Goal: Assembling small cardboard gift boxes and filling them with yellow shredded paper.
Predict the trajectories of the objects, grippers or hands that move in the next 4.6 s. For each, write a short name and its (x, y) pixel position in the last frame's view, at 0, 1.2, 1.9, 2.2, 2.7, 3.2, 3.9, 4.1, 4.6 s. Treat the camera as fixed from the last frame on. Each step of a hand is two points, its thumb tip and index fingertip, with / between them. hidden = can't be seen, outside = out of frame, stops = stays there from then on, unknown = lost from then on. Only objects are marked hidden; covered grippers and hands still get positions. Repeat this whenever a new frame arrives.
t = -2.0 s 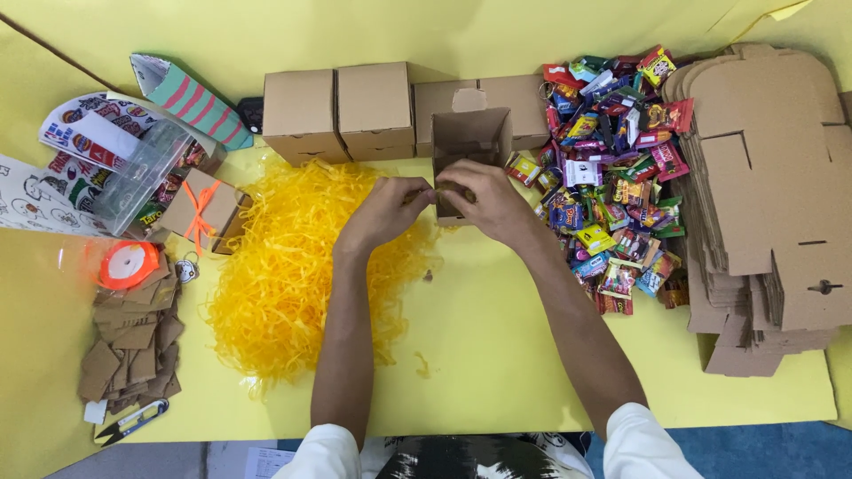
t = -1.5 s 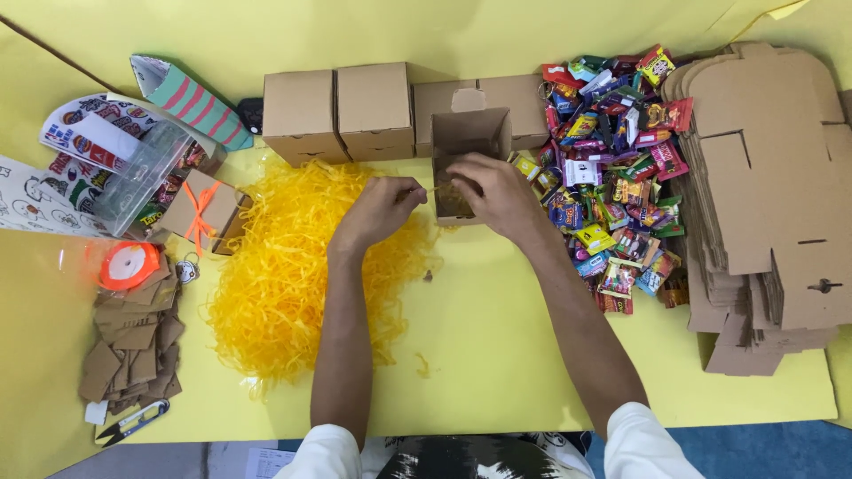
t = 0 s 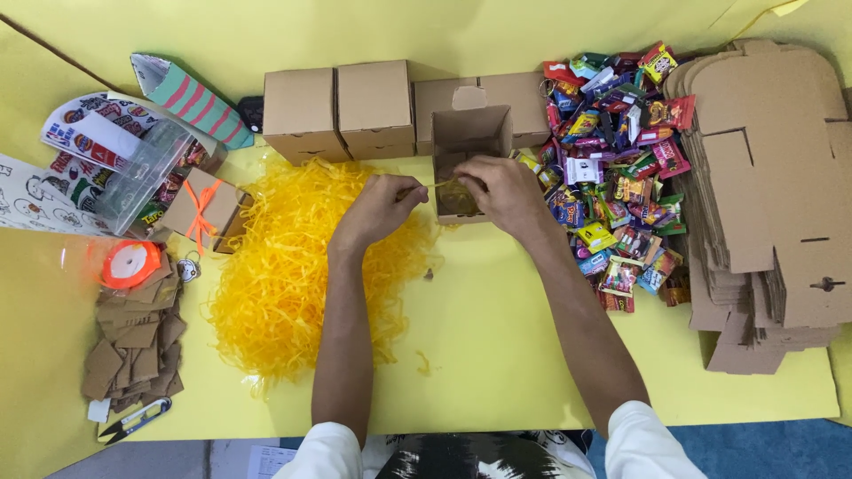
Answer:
small bunch of yellow paper shreds: (438, 184) (437, 189) (438, 185) (438, 185) (450, 169) (434, 186) (445, 188) stops
left hand: (423, 192)/(429, 204) (429, 195)/(435, 204) (427, 191)/(433, 199) (421, 191)/(425, 194) (380, 191)/(384, 193) (408, 184)/(420, 179) (431, 198)/(435, 206) (439, 196)/(440, 204) (424, 198)/(429, 207)
right hand: (462, 178)/(453, 174) (448, 191)/(437, 186) (450, 186)/(439, 182) (459, 180)/(451, 176) (464, 171)/(454, 169) (455, 179)/(442, 178) (464, 171)/(447, 168) (450, 191)/(436, 180) (465, 177)/(448, 176)

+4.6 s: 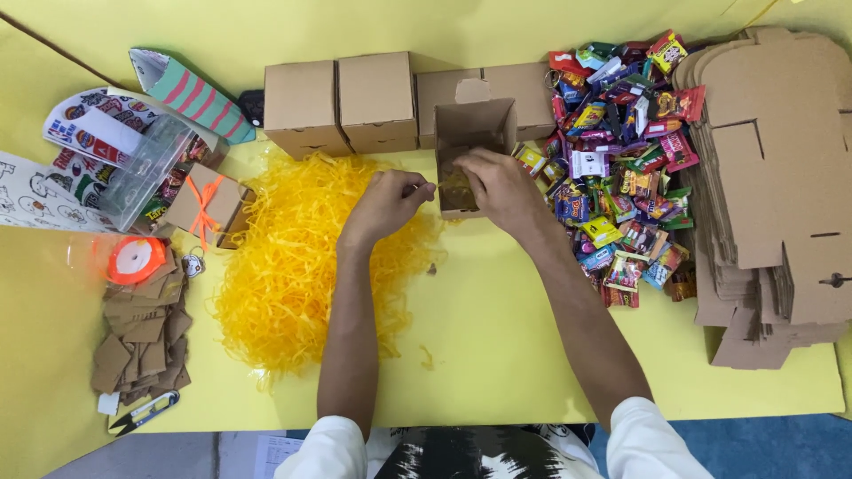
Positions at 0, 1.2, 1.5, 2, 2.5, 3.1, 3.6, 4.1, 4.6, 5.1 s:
small bunch of yellow paper shreds: hidden hidden hidden hidden hidden hidden hidden hidden (388, 188) (422, 189)
left hand: (426, 192)/(432, 200) (441, 183)/(447, 189) (435, 185)/(439, 193) (439, 185)/(442, 193) (430, 186)/(434, 196) (406, 168)/(409, 180) (359, 135)/(372, 151) (339, 127)/(356, 141) (348, 134)/(357, 124) (414, 192)/(422, 188)
right hand: (468, 170)/(451, 169) (447, 188)/(442, 181) (467, 173)/(457, 172) (454, 183)/(439, 178) (459, 170)/(444, 163) (467, 181)/(457, 185) (445, 161)/(452, 176) (394, 219)/(393, 198) (395, 182)/(385, 180) (425, 163)/(420, 162)

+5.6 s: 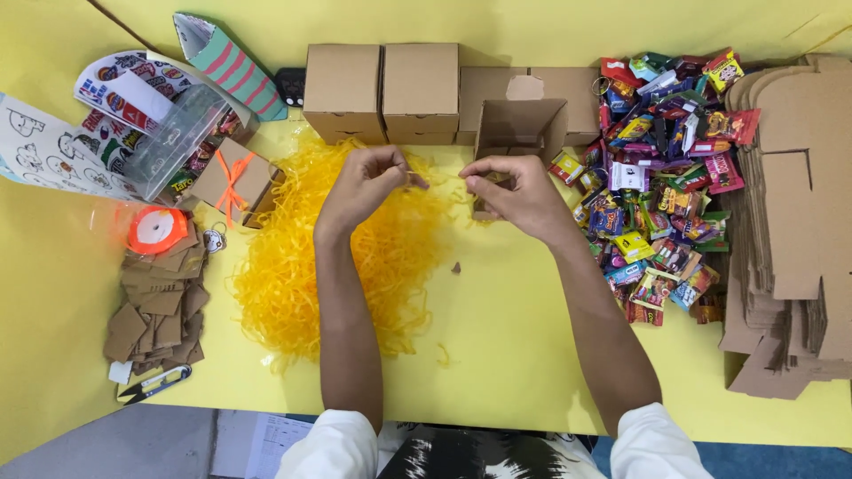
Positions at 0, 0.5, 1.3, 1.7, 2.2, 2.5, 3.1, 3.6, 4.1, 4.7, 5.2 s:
small bunch of yellow paper shreds: (455, 184) (486, 177) (480, 177) (477, 172) (483, 185) stops
left hand: (409, 177)/(412, 185) (423, 180)/(420, 195) (428, 169)/(437, 161) (462, 175)/(466, 185) (459, 193)/(458, 198) (471, 187)/(471, 191) (468, 196)/(472, 200) (478, 192)/(482, 197) (466, 194)/(468, 204) stops
right hand: (471, 184)/(461, 178) (502, 171)/(496, 166) (491, 168)/(484, 159) (490, 169)/(479, 162) (517, 168)/(489, 161) (493, 179)/(478, 169) (505, 174)/(487, 177) (482, 189)/(475, 183) (500, 176)/(494, 181) (492, 180)/(485, 181) (491, 184)/(477, 178)

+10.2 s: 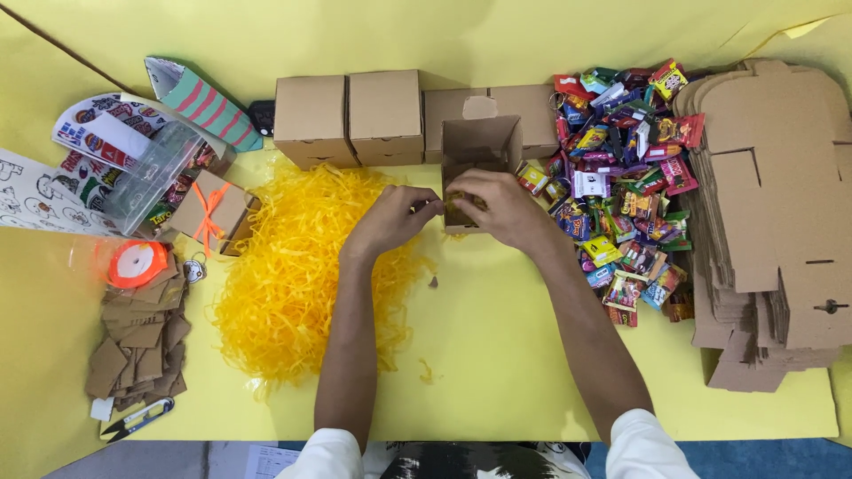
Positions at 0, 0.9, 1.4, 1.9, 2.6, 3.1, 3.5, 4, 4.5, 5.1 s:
small bunch of yellow paper shreds: (446, 201) (445, 201) (452, 198) (451, 199) (450, 197) (445, 186) (423, 199) (449, 196) (462, 190) (439, 196)
left hand: (439, 206)/(441, 214) (440, 208)/(443, 215) (433, 208)/(437, 215) (435, 204)/(439, 211) (434, 201)/(437, 206) (424, 179)/(431, 193) (417, 165)/(429, 182) (432, 211)/(438, 213) (425, 212)/(430, 219) (439, 208)/(447, 216)
right hand: (454, 200)/(442, 194) (449, 203)/(441, 201) (457, 189)/(447, 188) (464, 194)/(459, 197) (461, 196)/(455, 199) (453, 185)/(442, 183) (432, 216)/(421, 214) (457, 190)/(454, 194) (473, 177)/(465, 172) (451, 204)/(436, 191)

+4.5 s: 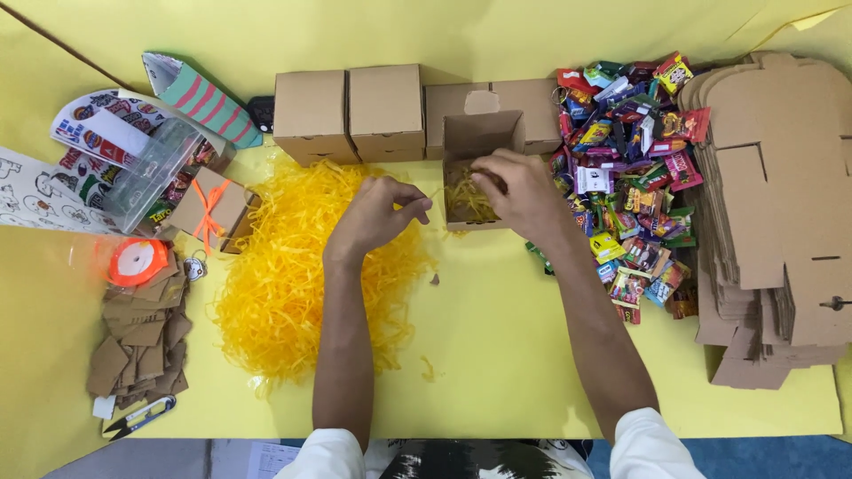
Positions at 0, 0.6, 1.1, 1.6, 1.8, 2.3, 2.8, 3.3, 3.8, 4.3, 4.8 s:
small bunch of yellow paper shreds: (463, 186) (440, 192) (450, 195) (444, 196) (450, 197) (442, 197) (454, 191) (455, 190) (455, 187) (452, 186) (421, 198)
left hand: (425, 208)/(431, 215) (439, 204)/(448, 212) (436, 210)/(444, 218) (441, 203)/(450, 207) (439, 206)/(446, 211) (440, 207)/(446, 210) (435, 205)/(440, 210) (424, 194)/(430, 196) (407, 190)/(408, 187) (409, 191)/(413, 189) (419, 187)/(425, 181)
right hand: (474, 172)/(466, 168) (452, 200)/(437, 187) (464, 185)/(455, 186) (452, 203)/(439, 196) (464, 194)/(456, 193) (450, 206)/(436, 196) (465, 191)/(455, 183) (469, 193)/(466, 195) (464, 181)/(459, 181) (460, 179)/(456, 182) (426, 209)/(421, 205)

